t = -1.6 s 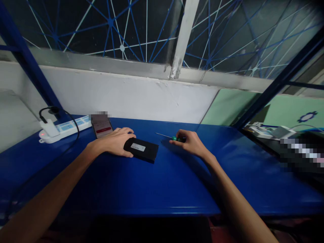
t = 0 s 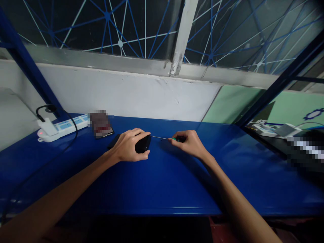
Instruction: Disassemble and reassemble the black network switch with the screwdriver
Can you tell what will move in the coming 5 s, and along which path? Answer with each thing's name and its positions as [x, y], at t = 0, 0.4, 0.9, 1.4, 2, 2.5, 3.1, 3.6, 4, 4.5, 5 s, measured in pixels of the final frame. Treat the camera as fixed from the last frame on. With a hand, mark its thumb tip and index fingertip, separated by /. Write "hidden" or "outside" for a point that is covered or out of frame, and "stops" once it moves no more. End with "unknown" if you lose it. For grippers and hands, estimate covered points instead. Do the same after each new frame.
green and black screwdriver: [173, 139] [171, 141] [169, 146] [169, 146] [170, 146] [168, 146] [170, 145] [169, 146] stops
left hand: [148, 151]/[151, 134] [148, 153]/[152, 136] [148, 156]/[151, 136] stops
right hand: [169, 139]/[173, 144] [167, 139]/[174, 147] [164, 150]/[171, 148] [166, 140]/[172, 148] [164, 149]/[170, 151] [165, 143]/[170, 151] [166, 150]/[171, 146] [164, 148]/[172, 149] [164, 149]/[171, 146] [168, 145]/[174, 150] [165, 145]/[170, 148]

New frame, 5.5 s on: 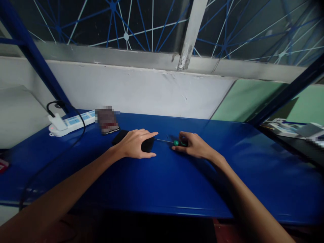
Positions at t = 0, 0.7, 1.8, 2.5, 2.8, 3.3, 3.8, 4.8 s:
right hand: [172, 148]/[180, 144] [172, 149]/[183, 148] [172, 141]/[181, 149] [172, 143]/[177, 143] [173, 145]/[179, 146] [173, 142]/[177, 147] [170, 146]/[178, 145] [174, 144]/[179, 145]

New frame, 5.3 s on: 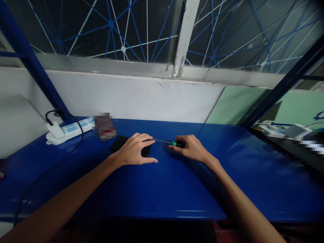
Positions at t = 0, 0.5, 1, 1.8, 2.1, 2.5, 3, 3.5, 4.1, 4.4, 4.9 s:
green and black screwdriver: [174, 143] [176, 142] [178, 140] [172, 151] stops
left hand: [158, 162]/[157, 142] [158, 161]/[158, 144] [157, 168]/[161, 139] [149, 157]/[149, 138] stops
right hand: [171, 146]/[177, 148] [171, 145]/[178, 147] [173, 142]/[181, 145] [167, 154]/[179, 159] [167, 155]/[179, 159] [168, 155]/[180, 159] [168, 155]/[180, 159] [168, 149]/[178, 158] [166, 159]/[174, 152] [167, 151]/[178, 158] [169, 159]/[174, 153]

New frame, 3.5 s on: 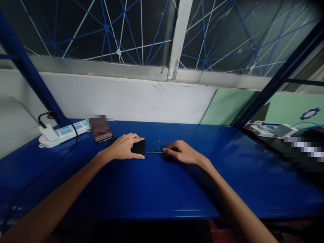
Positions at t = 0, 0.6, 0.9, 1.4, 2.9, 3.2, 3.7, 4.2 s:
left hand: [144, 158]/[146, 139] [145, 158]/[146, 139] [145, 158]/[145, 139] [145, 158]/[146, 139] [145, 158]/[146, 139] [145, 158]/[146, 139] [145, 156]/[148, 154] [145, 156]/[147, 154]
right hand: [163, 150]/[173, 159] [161, 160]/[169, 153] [162, 152]/[172, 159] [164, 160]/[169, 153] [164, 159]/[169, 153] [162, 151]/[167, 156] [163, 159]/[169, 153] [162, 159]/[171, 156]

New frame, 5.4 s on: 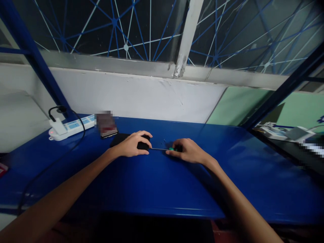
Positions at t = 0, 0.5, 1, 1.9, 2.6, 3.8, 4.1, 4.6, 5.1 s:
black network switch with green circuit board: [132, 142] [132, 142] [130, 143] [134, 143] [141, 136] [141, 162] [145, 158] [145, 154] [143, 153]
green and black screwdriver: [172, 149] [171, 149] [180, 140] [179, 144] [179, 146] [179, 146] [179, 146] [179, 146] [175, 122]
black switch cover: hidden hidden hidden hidden [138, 133] [146, 125] [141, 126] stops
left hand: [149, 152]/[152, 150] [153, 150]/[152, 148] [155, 144]/[156, 145] [134, 152]/[143, 134] [138, 125]/[150, 128] [150, 163]/[150, 159] [153, 155]/[150, 149] [149, 166]/[155, 144] [151, 154]/[151, 125]
right hand: [166, 153]/[175, 154] [167, 154]/[175, 152] [176, 142]/[185, 146] [173, 143]/[184, 151] [176, 131]/[184, 139] [150, 123]/[156, 130] [146, 126]/[152, 132] [174, 141]/[187, 143] [173, 126]/[176, 129]

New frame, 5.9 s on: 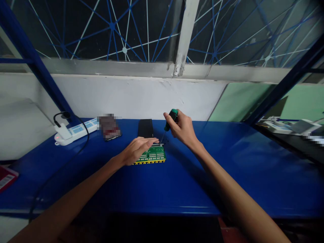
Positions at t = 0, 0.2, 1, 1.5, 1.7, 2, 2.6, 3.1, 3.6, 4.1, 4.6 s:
green and black screwdriver: [168, 124] [166, 126] [164, 129] [162, 126] [163, 126] [160, 127] stops
left hand: [154, 142]/[162, 142] [153, 142]/[162, 143] [151, 140]/[161, 143] [161, 143]/[163, 143] [161, 143]/[162, 144] [160, 143]/[161, 144] [159, 139]/[157, 142] [147, 129]/[147, 134] [150, 130]/[154, 134] [159, 143]/[162, 144] [159, 143]/[162, 144]
right hand: [165, 114]/[170, 122] [163, 116]/[169, 124] [159, 121]/[167, 127] [158, 125]/[162, 128] [160, 125]/[163, 128] [154, 124]/[154, 123] [154, 125]/[156, 126] [156, 124]/[158, 126] [156, 124]/[159, 126] [156, 126]/[155, 121] [153, 127]/[155, 127]

